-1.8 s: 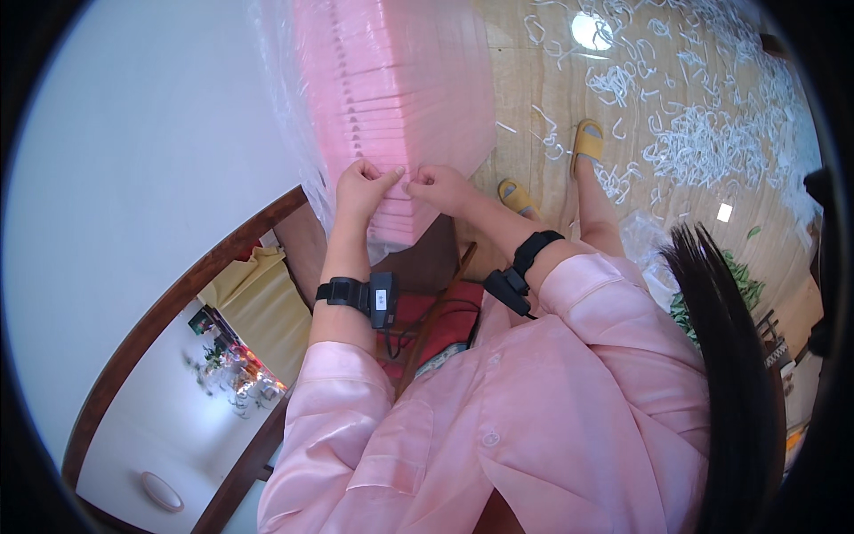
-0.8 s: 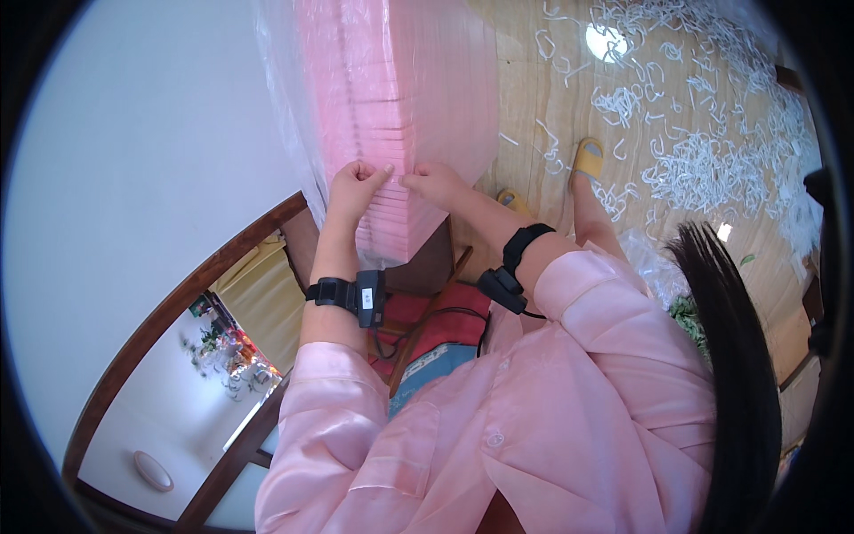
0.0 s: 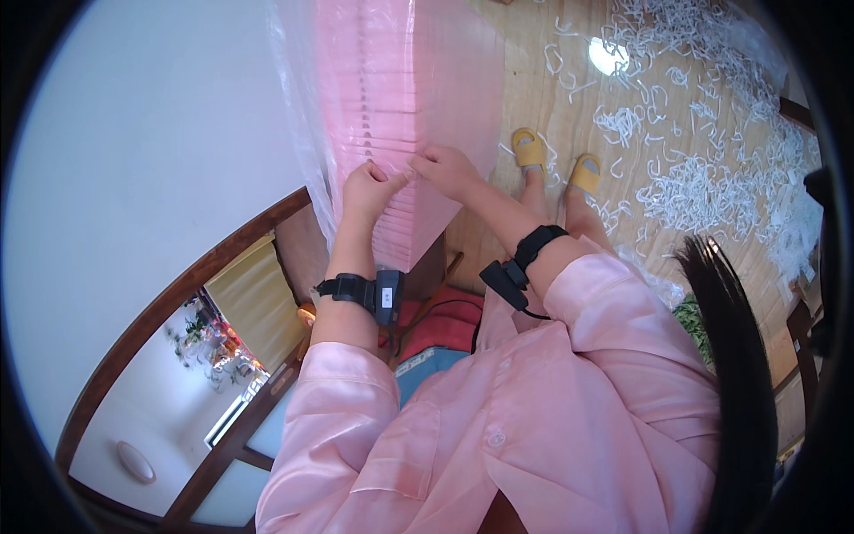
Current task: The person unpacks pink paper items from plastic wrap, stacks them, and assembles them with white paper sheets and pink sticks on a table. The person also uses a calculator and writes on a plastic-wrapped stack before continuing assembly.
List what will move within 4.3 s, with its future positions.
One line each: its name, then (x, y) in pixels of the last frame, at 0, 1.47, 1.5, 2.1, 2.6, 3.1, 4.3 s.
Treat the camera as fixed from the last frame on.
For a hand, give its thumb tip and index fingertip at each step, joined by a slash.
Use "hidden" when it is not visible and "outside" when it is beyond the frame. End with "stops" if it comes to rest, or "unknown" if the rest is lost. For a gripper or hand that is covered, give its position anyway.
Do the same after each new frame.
left hand: (410, 177)/(380, 187) (404, 130)/(380, 132) (404, 124)/(381, 125) (407, 107)/(382, 110) (410, 106)/(387, 109) (406, 74)/(382, 86) (417, 41)/(384, 43)
right hand: (411, 163)/(421, 170) (409, 125)/(425, 136) (409, 126)/(425, 136) (420, 112)/(437, 121) (416, 89)/(434, 97) (412, 103)/(430, 105) (408, 64)/(425, 71)

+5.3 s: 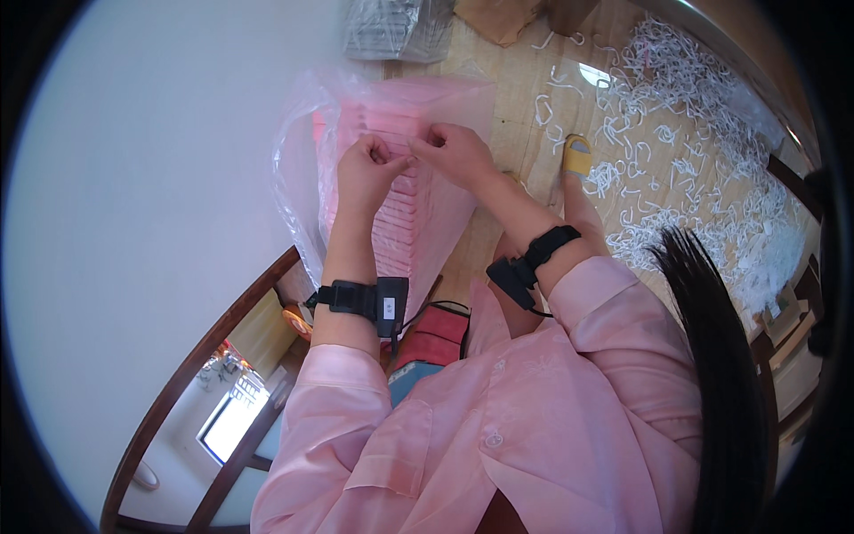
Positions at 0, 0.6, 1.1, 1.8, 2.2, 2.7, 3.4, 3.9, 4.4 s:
plastic-wrapped stack of pink paper bags: (395, 184) (390, 191) (397, 188) (510, 263) (669, 347) (738, 394) (795, 391) hidden hidden
left hand: (409, 162)/(383, 164) (404, 232)/(381, 228) (366, 311)/(368, 298) (317, 265)/(331, 279) (696, 248)/(690, 261) unknown
right hand: (408, 146)/(429, 148) (419, 133)/(445, 90) (334, 48)/(334, 51) (716, 320)/(696, 333) (696, 439)/(686, 442) (689, 488)/(688, 484) (755, 474)/(755, 471) unknown

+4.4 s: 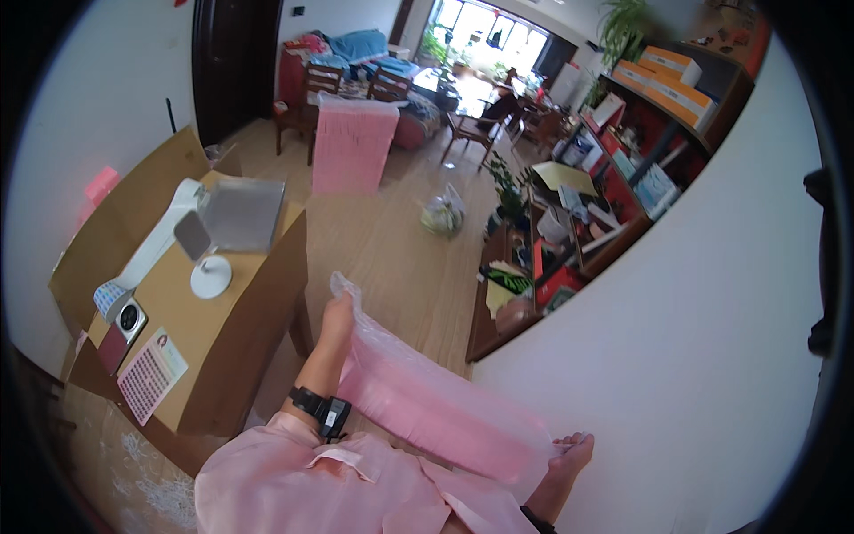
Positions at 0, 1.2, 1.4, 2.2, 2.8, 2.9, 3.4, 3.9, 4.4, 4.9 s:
plastic-wrapped stack of pink paper bags: (440, 403) (398, 183) (383, 168) (355, 152) (358, 139) (367, 136) stops
left hand: (345, 287)/(356, 298) (317, 144)/(320, 150) (312, 134)/(316, 139) (303, 122)/(306, 129) (306, 120)/(309, 123) (309, 114)/(311, 119) (401, 148)/(396, 144) (454, 184)/(450, 188) (498, 168)/(497, 171) (551, 165)/(553, 166)
right hand: (589, 434)/(581, 442) (475, 137)/(473, 141) (454, 128)/(451, 131) (415, 127)/(415, 126) (425, 227)/(426, 231) (413, 258)/(416, 262) (423, 292)/(418, 296) (545, 208)/(552, 211) (588, 206)/(602, 213) (590, 210)/(602, 215)

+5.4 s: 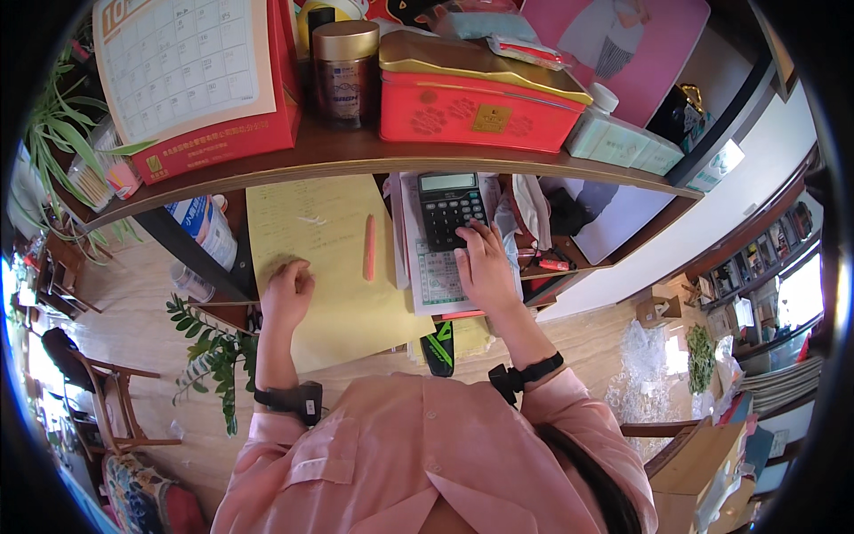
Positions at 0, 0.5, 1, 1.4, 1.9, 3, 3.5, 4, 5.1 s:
pink pen: (370, 247) (370, 247) (370, 247) (370, 247) (370, 247) (379, 448) outside outside outside
left hand: (311, 280)/(304, 267) (315, 282)/(307, 265) (313, 282)/(305, 264) (313, 281)/(305, 262) (310, 283)/(302, 265) (397, 459)/(395, 459) outside outside outside
right hand: (458, 252)/(463, 228) (484, 254)/(489, 229) (464, 246)/(472, 221) (438, 253)/(442, 223) (480, 270)/(483, 258) (385, 453)/(376, 449) outside outside outside

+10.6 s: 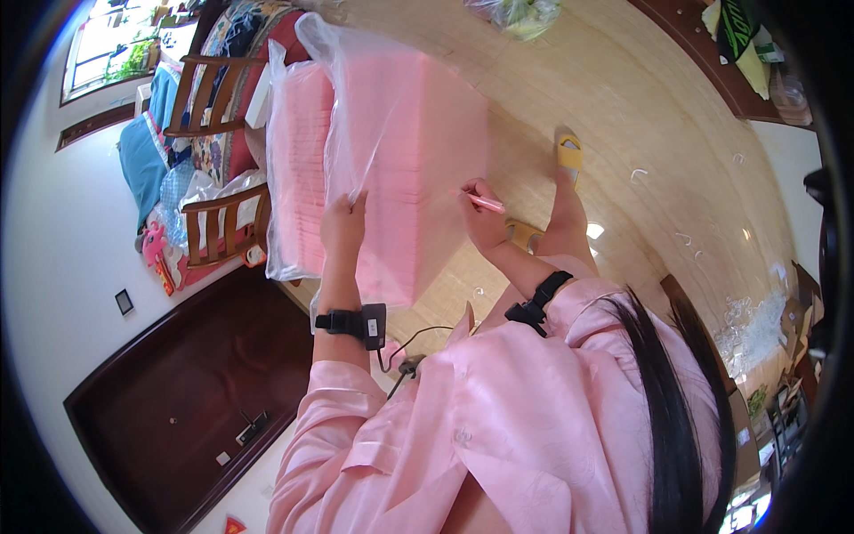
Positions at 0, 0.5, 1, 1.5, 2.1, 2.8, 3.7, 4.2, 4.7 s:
pink pen: (484, 202) (634, 26) hidden hidden hidden hidden hidden hidden hidden
left hand: (363, 192)/(353, 210) (365, 112)/(359, 114) unknown
right hand: (461, 192)/(464, 192) (622, 43)/(624, 53) unknown

